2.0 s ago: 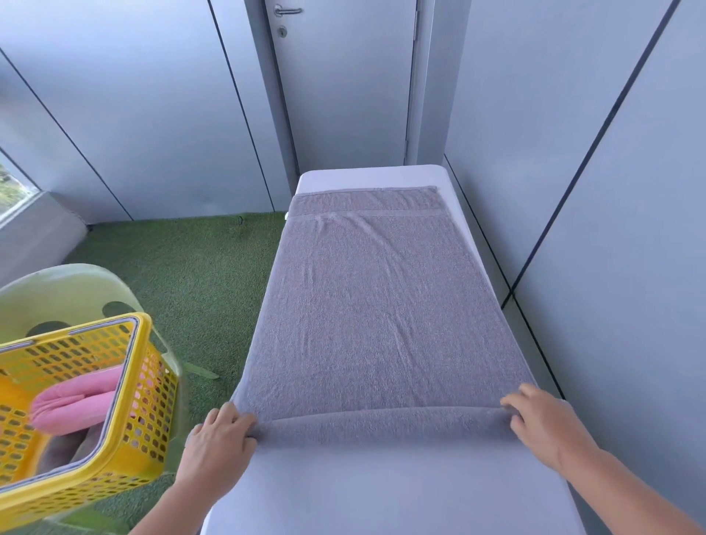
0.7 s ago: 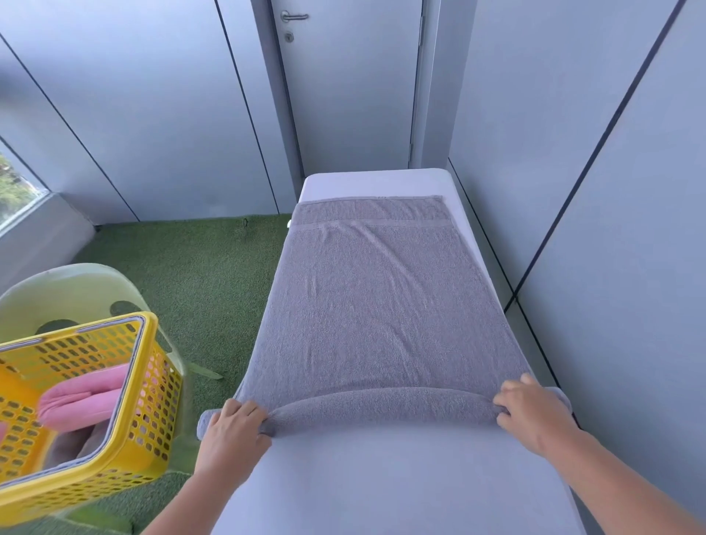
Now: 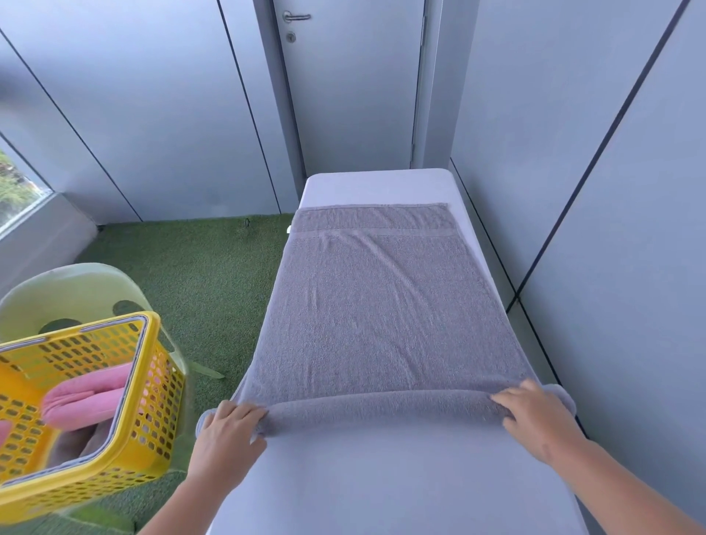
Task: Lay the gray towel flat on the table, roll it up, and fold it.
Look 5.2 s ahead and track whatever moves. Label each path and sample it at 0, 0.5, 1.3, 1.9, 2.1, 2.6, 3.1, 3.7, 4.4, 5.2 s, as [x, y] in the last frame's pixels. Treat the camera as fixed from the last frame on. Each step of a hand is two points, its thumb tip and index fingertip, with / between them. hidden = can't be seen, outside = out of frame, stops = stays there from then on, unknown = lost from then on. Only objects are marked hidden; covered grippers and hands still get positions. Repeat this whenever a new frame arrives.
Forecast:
gray towel: [386, 315] [384, 321] [385, 326] [384, 330] [383, 327] [383, 334] [383, 333] [382, 342] [383, 349] [383, 353]
left hand: [257, 451]/[261, 429] [254, 431]/[262, 422] [251, 432]/[257, 428] [259, 441]/[250, 450] [257, 430]/[263, 419] [263, 440]/[257, 443] [266, 447]/[265, 418] [255, 427]/[259, 419] [252, 433]/[259, 425] [250, 434]/[260, 419]
right hand: [508, 415]/[489, 396] [525, 410]/[511, 407] [515, 427]/[500, 413] [498, 404]/[511, 420] [506, 411]/[495, 402] [497, 405]/[508, 416] [501, 417]/[483, 389] [510, 397]/[496, 392] [509, 397]/[494, 397] [509, 402]/[490, 390]

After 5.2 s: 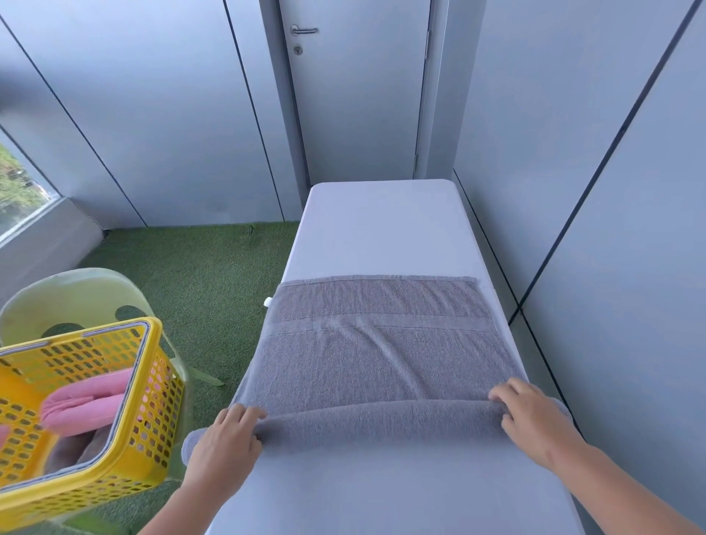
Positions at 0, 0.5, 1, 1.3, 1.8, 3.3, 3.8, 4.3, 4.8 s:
gray towel: [384, 364] [383, 373] [383, 374] [380, 384] [379, 383] [377, 395] [377, 408] [378, 410] [377, 401]
left hand: [249, 443]/[259, 429] [257, 459]/[256, 458] [255, 462]/[262, 432] [255, 453]/[247, 462] [262, 470]/[265, 438] [267, 442]/[263, 424] [250, 440]/[257, 425] [260, 458]/[261, 439] [267, 450]/[273, 417]
right hand: [512, 417]/[493, 404] [507, 426]/[513, 426] [508, 433]/[489, 405] [501, 422]/[516, 430] [506, 436]/[488, 412] [501, 435]/[487, 408] [504, 410]/[493, 408] [494, 421]/[488, 413] [497, 429]/[481, 394]

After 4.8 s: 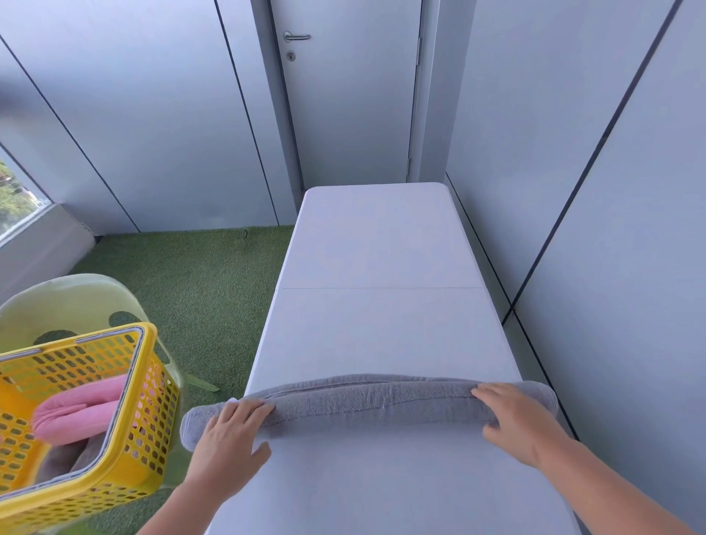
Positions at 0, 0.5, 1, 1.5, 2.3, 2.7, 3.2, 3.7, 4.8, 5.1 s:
gray towel: [373, 402] [372, 439] [377, 415] [378, 414] [381, 330] [397, 383] [417, 403] [380, 390] outside outside
left hand: [264, 453]/[269, 420] [257, 440]/[265, 441] [325, 461]/[325, 411] [284, 476]/[291, 421] [355, 405]/[329, 380] [399, 424]/[398, 436] [369, 444]/[386, 370] [327, 396]/[333, 326] outside outside
right hand: [491, 426]/[475, 392] [497, 424]/[492, 430] [443, 448]/[436, 401] [473, 450]/[452, 405] [427, 400]/[443, 383] [409, 450]/[417, 381] [449, 459]/[434, 379] [420, 382]/[396, 315] outside [51, 429]/[41, 381]

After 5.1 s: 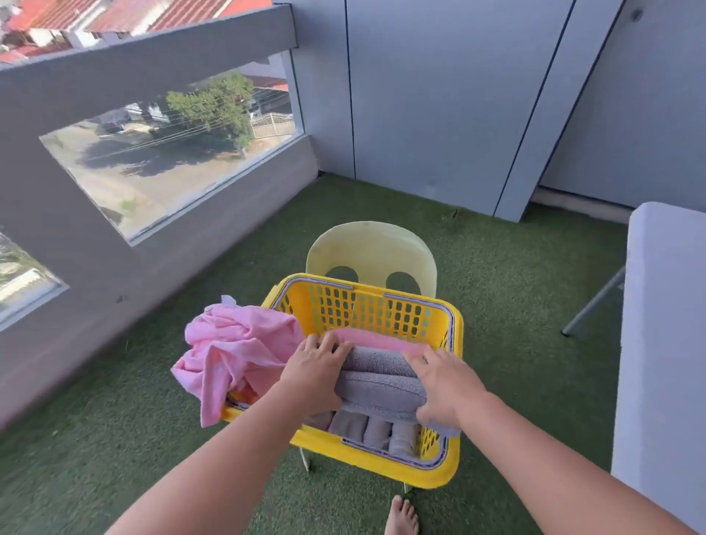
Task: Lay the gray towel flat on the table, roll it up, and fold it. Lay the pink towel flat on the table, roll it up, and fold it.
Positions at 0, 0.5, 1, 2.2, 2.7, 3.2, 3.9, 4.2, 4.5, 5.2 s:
gray towel: [381, 384] [350, 356] [353, 367] [219, 313] stops
pink towel with white tag: [237, 353] [237, 353] [237, 353] [249, 372] [252, 365] [244, 337] outside outside outside outside
left hand: [342, 402]/[351, 341] [329, 412]/[345, 366] [332, 415]/[342, 379] [223, 323]/[221, 318] [209, 335]/[211, 326] [233, 295]/[240, 295] outside outside outside outside
right hand: [418, 408]/[406, 346] [390, 428]/[389, 382] [389, 436]/[388, 385] [277, 358]/[284, 349] [261, 322]/[281, 330] [248, 319]/[251, 315] outside outside outside outside

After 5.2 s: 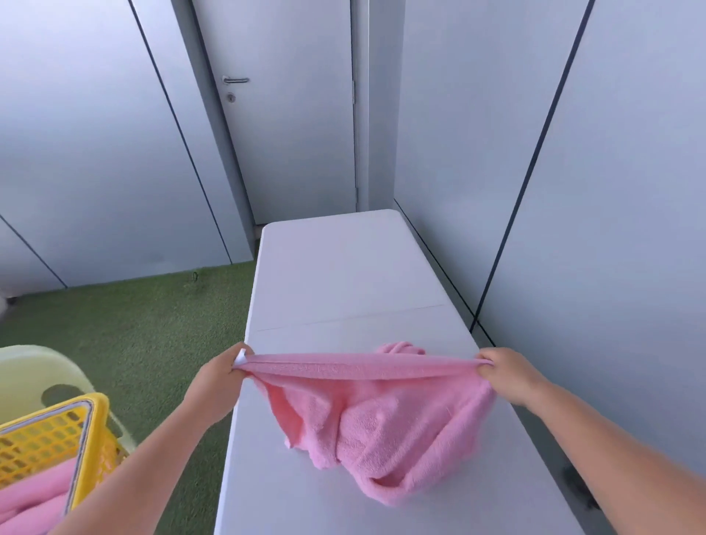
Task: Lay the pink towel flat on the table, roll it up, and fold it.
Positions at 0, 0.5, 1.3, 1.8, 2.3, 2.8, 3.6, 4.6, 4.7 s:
pink towel with white tag: [381, 417] [410, 408] [410, 422] [339, 96] [358, 175] [352, 300] [401, 422] [367, 402] [365, 401]
left hand: [236, 371]/[253, 371] [256, 397]/[246, 395] [394, 427]/[395, 412] [232, 113]/[239, 109] [184, 226]/[206, 224] [220, 398]/[241, 380] outside outside outside/[285, 531]
right hand: [481, 371]/[480, 381] [512, 330]/[532, 327] [421, 428]/[414, 428] [451, 98]/[450, 100] [486, 202]/[476, 198] [543, 351]/[517, 335] outside outside/[546, 525] [505, 516]/[512, 484]

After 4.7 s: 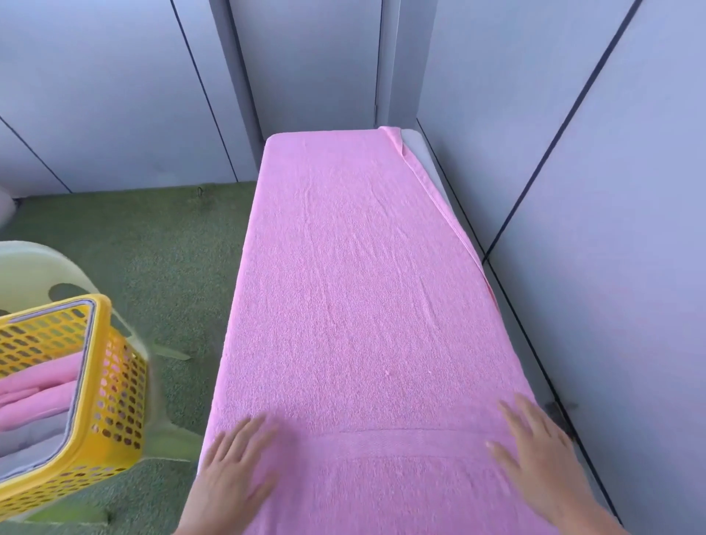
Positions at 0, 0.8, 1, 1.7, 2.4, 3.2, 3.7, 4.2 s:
pink towel with white tag: [362, 325] [365, 275] [363, 271] [358, 237] [365, 225] [382, 258] [385, 318] [368, 348]
left hand: [274, 484]/[277, 431] [349, 323]/[343, 297] [351, 323]/[353, 299] [376, 283]/[372, 267] [429, 252]/[422, 236] [523, 332]/[519, 330] [279, 490]/[277, 452] outside
right hand: [487, 439]/[498, 412] [393, 329]/[393, 302] [398, 324]/[399, 300] [421, 264]/[424, 250] [481, 243]/[487, 241] [524, 371]/[523, 372] unknown

